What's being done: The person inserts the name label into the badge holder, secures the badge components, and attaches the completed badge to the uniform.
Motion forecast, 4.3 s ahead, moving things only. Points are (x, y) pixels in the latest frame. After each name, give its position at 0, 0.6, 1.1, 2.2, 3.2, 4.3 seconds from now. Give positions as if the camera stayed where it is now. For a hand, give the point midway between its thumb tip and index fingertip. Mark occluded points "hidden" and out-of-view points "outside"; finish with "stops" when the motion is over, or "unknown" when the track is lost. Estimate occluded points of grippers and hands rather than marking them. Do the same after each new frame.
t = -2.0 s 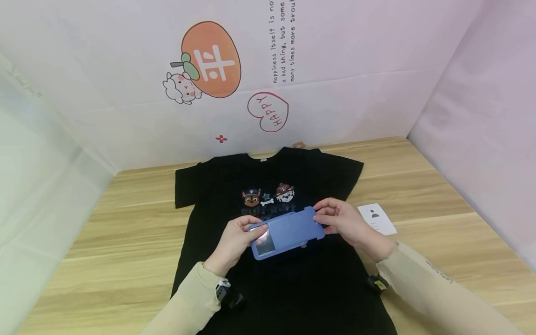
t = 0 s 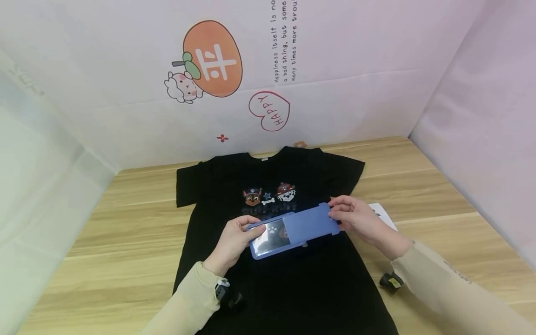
solid blue badge holder back cover: (312, 224) (323, 221) (336, 215) (332, 237) stops
right hand: (333, 210) (346, 206) (355, 198) (342, 213) (344, 208) (374, 200)

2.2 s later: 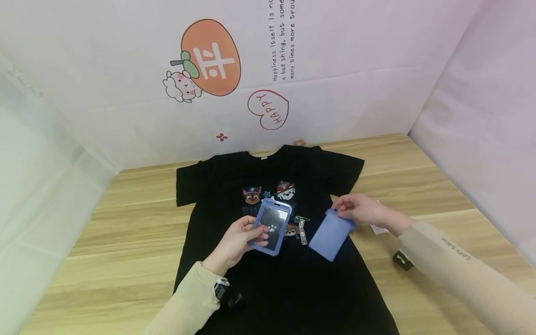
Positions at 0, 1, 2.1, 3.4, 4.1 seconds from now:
blue badge holder frame with clear window: (271, 226) (274, 227) (274, 229) (276, 232) (279, 234)
left hand: (268, 227) (272, 228) (274, 229) (275, 233) (277, 235)
right hand: (341, 211) (343, 206) (373, 198) (380, 210) (381, 212)

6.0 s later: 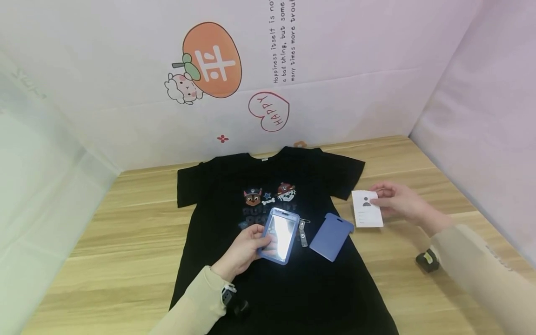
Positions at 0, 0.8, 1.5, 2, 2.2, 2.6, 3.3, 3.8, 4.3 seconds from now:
white printed ID card: (367, 208) (342, 215) (323, 211) (306, 215) (304, 216) (305, 223) (295, 225) (296, 225) (303, 228)
right hand: (375, 197) (350, 202) (334, 198) (321, 200) (320, 201) (315, 205) (314, 212) stops

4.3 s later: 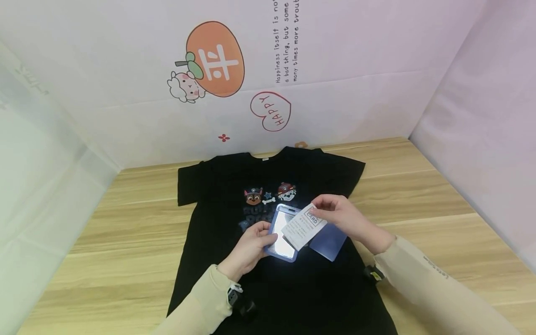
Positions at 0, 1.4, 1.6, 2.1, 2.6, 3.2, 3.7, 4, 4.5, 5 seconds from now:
white printed ID card: (304, 227) (297, 231) (295, 234) (291, 236) stops
right hand: (314, 211) (305, 214) (302, 216) (298, 217) (295, 218) (293, 217) (300, 207) stops

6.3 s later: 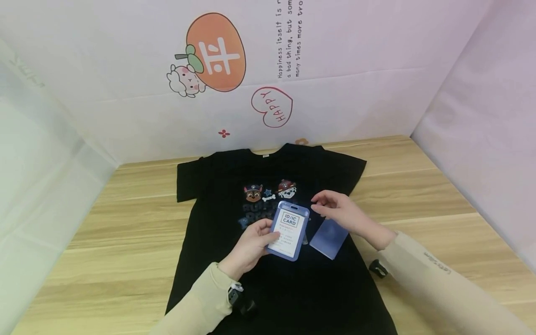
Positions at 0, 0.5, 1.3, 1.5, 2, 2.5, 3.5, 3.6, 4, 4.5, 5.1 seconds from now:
solid blue badge holder back cover: (331, 235) (331, 235) (331, 235) (331, 235) (332, 234) (334, 234) (335, 234) (336, 233) (336, 232) (334, 214) (329, 208)
right hand: (318, 205) (333, 204) (346, 208) (344, 211) (342, 214) (341, 215) (343, 214) (343, 214) (343, 212) (346, 195) (345, 188)

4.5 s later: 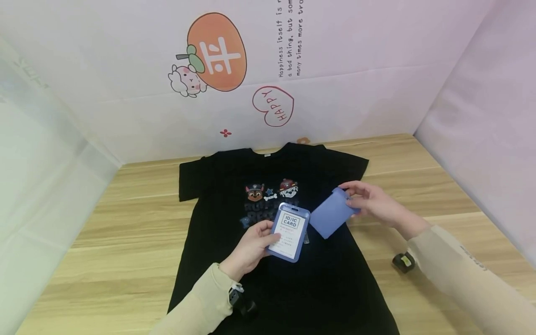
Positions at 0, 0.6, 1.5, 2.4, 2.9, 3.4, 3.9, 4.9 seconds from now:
blue badge holder frame with clear window: (289, 233) (289, 233) (289, 233) (290, 238) (291, 239) (293, 240) stops
solid blue badge holder back cover: (333, 213) (330, 206) (325, 197) (311, 204) (312, 206) stops
white printed ID card: (288, 234) (288, 235) (289, 236) (289, 240) (290, 241) stops
right hand: (348, 195) (347, 187) (343, 181) (330, 185) (329, 187) stops

